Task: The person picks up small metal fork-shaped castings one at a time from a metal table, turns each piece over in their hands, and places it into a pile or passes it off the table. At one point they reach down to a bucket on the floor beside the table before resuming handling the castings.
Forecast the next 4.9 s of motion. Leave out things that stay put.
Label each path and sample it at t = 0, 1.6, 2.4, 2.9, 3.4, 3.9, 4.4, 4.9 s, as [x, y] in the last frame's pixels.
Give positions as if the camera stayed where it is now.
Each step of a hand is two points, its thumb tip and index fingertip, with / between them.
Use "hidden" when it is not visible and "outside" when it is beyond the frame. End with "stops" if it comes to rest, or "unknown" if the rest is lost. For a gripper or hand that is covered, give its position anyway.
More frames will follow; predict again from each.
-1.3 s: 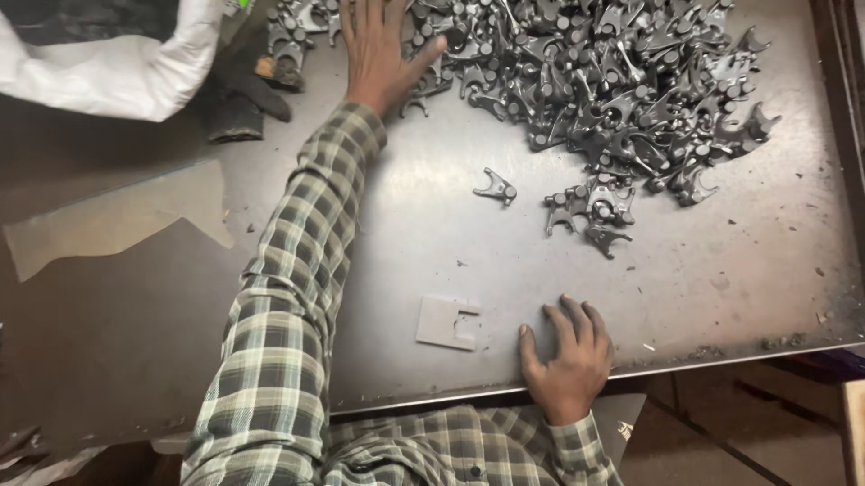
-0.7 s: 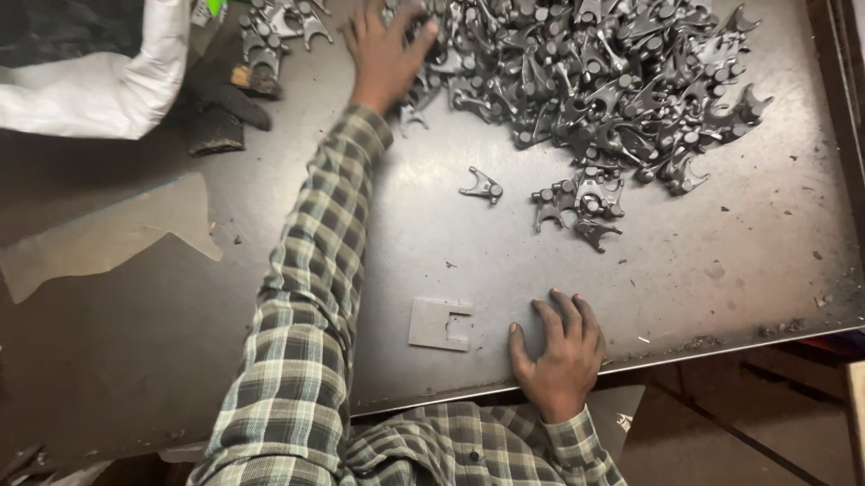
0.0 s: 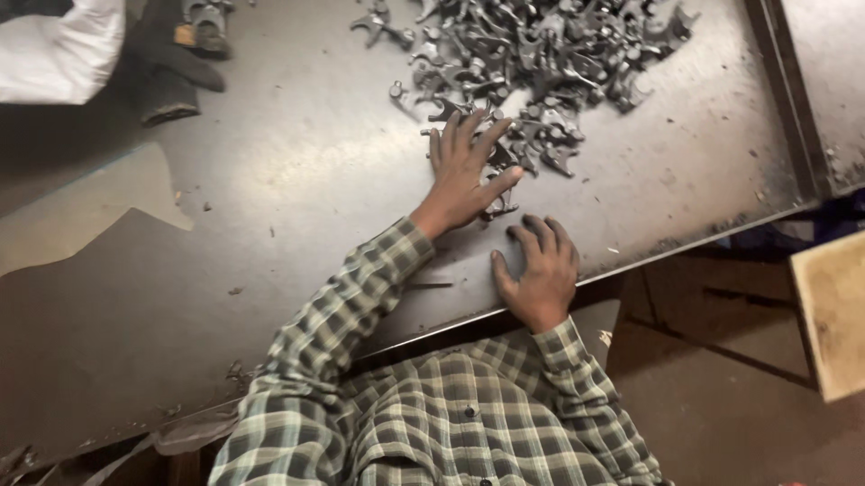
notched metal gauge plate: [431, 274] [431, 274] [406, 289] [408, 280] stops
metal fork casting: hidden hidden [462, 266] [435, 274] [427, 273] [446, 272] [432, 270] [446, 270]
left hand: [522, 172]/[505, 118] [295, 53]/[278, 41] [420, 314]/[401, 249] [412, 306]/[412, 254] stops
right hand: [498, 254]/[515, 229] [495, 257]/[508, 239] [471, 278]/[477, 253] [450, 283]/[451, 260] [440, 281]/[440, 260] [461, 279]/[464, 260] [442, 278]/[443, 257] [461, 276]/[466, 259]

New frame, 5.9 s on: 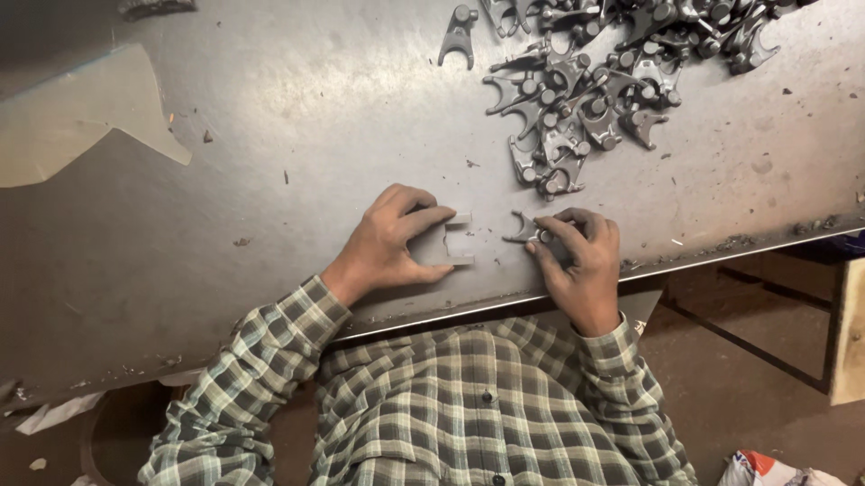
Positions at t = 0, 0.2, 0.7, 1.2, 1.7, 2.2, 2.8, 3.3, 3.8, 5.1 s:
notched metal gauge plate: [441, 242] [442, 239] [444, 240] [446, 238] [446, 242] [455, 237] [458, 238] [456, 236] [454, 240] [450, 240]
metal fork casting: [527, 231] [518, 235] [492, 234] [472, 234] [475, 242] [482, 237] hidden hidden hidden hidden
metal fork casting: hidden hidden hidden hidden hidden hidden [554, 180] [520, 201] [519, 233] hidden
left hand: [444, 265]/[448, 214] [445, 264]/[451, 214] [446, 267]/[457, 211] [450, 267]/[458, 209] [450, 268]/[463, 213] [462, 259]/[465, 203] [461, 262]/[467, 209] [461, 262]/[467, 206] [458, 266]/[467, 209] [447, 265]/[458, 209]
right hand: [533, 245]/[544, 221] [526, 248]/[532, 222] [506, 246]/[505, 220] [484, 246]/[482, 223] [488, 256]/[487, 229] [494, 242]/[483, 229] [588, 120]/[592, 97] [516, 210]/[524, 197] [527, 251]/[541, 224] [532, 203]/[560, 184]

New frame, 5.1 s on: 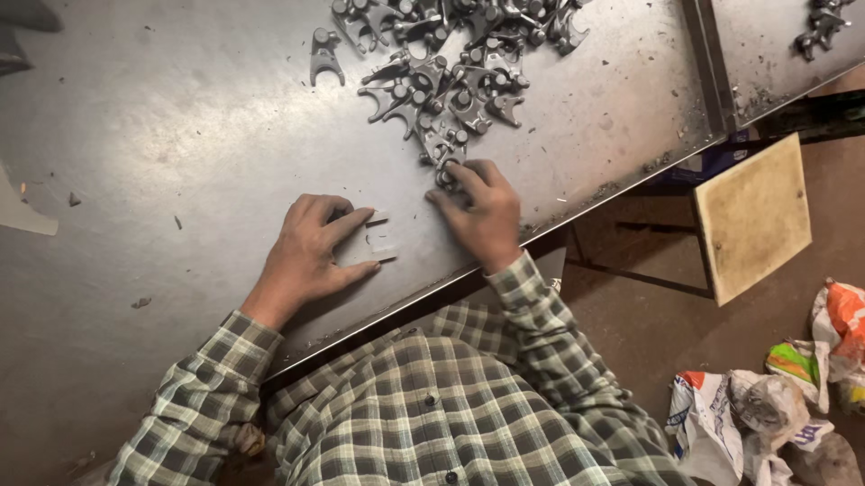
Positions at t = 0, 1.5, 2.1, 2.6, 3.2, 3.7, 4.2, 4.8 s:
metal fork casting: [450, 175] [394, 231] hidden hidden hidden hidden hidden hidden
metal fork casting: hidden [447, 162] [454, 180] [411, 229] [434, 222] [556, 97] hidden hidden
metal fork casting: hidden [428, 142] [428, 142] [428, 142] [428, 142] [428, 142] [421, 187] [416, 217]
right hand: [431, 192]/[450, 169] [415, 239]/[410, 217] [468, 184]/[465, 158] [421, 238]/[418, 210] [455, 232]/[450, 206] [526, 98]/[549, 70] [425, 199]/[408, 179] [433, 228]/[429, 199]

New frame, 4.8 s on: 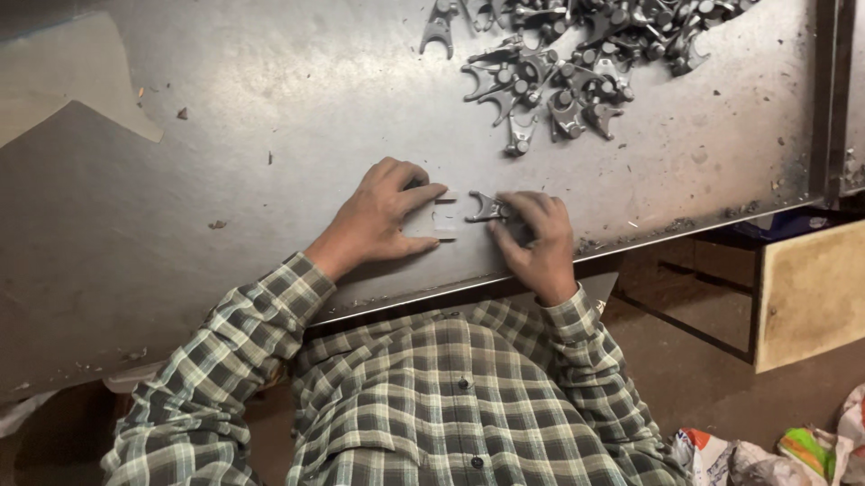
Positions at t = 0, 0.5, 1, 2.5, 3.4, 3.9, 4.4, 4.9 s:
metal fork casting: [520, 135] [520, 135] [520, 135] [602, 176] hidden hidden hidden hidden
metal fork casting: [565, 117] [565, 117] [565, 117] [565, 117] [557, 173] [555, 185] [537, 199] [475, 217]
right hand: [499, 223]/[504, 193] [484, 225]/[485, 201] [491, 218]/[491, 196] [568, 176]/[579, 164] [584, 166]/[584, 169] [537, 187]/[549, 164] [549, 208]/[550, 186] [485, 228]/[484, 206]

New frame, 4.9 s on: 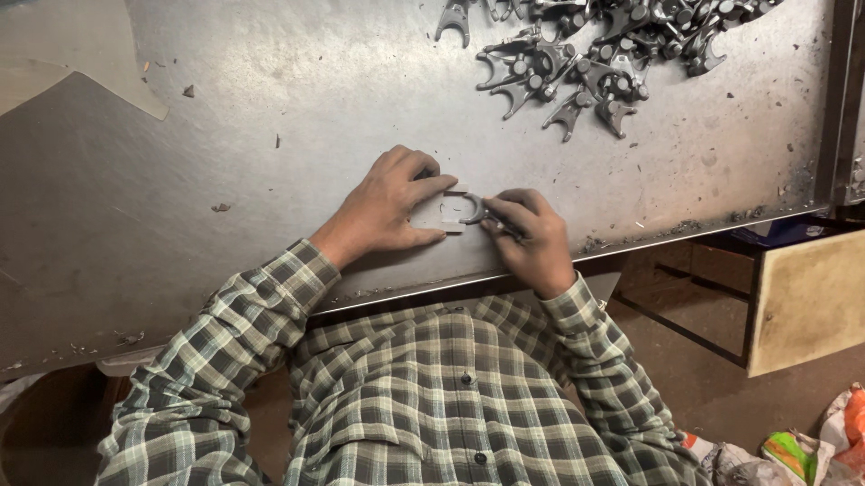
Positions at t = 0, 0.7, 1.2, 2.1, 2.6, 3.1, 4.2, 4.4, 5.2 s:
metal fork casting: [480, 211] outside hidden hidden hidden hidden hidden hidden hidden
metal fork casting: [515, 97] [515, 97] [515, 97] [520, 150] [502, 198] [479, 206] hidden hidden hidden
metal fork casting: hidden hidden hidden hidden [551, 157] [551, 157] [531, 193] [516, 204] [560, 203]
right hand: [489, 222]/[490, 199] [827, 135]/outside [531, 84]/[558, 40] [535, 168]/[532, 139] [506, 209]/[511, 185] [489, 221]/[495, 196] [545, 203]/[554, 171] [523, 216]/[527, 188] [557, 203]/[554, 180]

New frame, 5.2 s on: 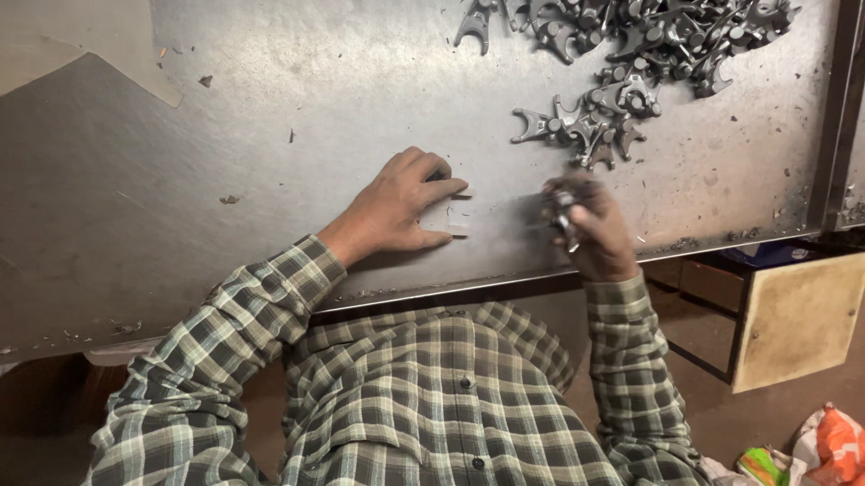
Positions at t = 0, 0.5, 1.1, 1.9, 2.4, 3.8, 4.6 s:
metal fork casting: [534, 127] [532, 148] [478, 221] outside hidden hidden hidden
metal fork casting: hidden hidden [590, 153] [590, 153] [582, 175] hidden hidden
metal fork casting: hidden hidden hidden hidden hidden [600, 154] [524, 213]
right hand: [559, 215]/[558, 193] [545, 164]/[545, 129] [502, 232]/[490, 198] [859, 148]/outside [556, 175]/[575, 165] [598, 169]/[602, 138] [524, 225]/[536, 202]

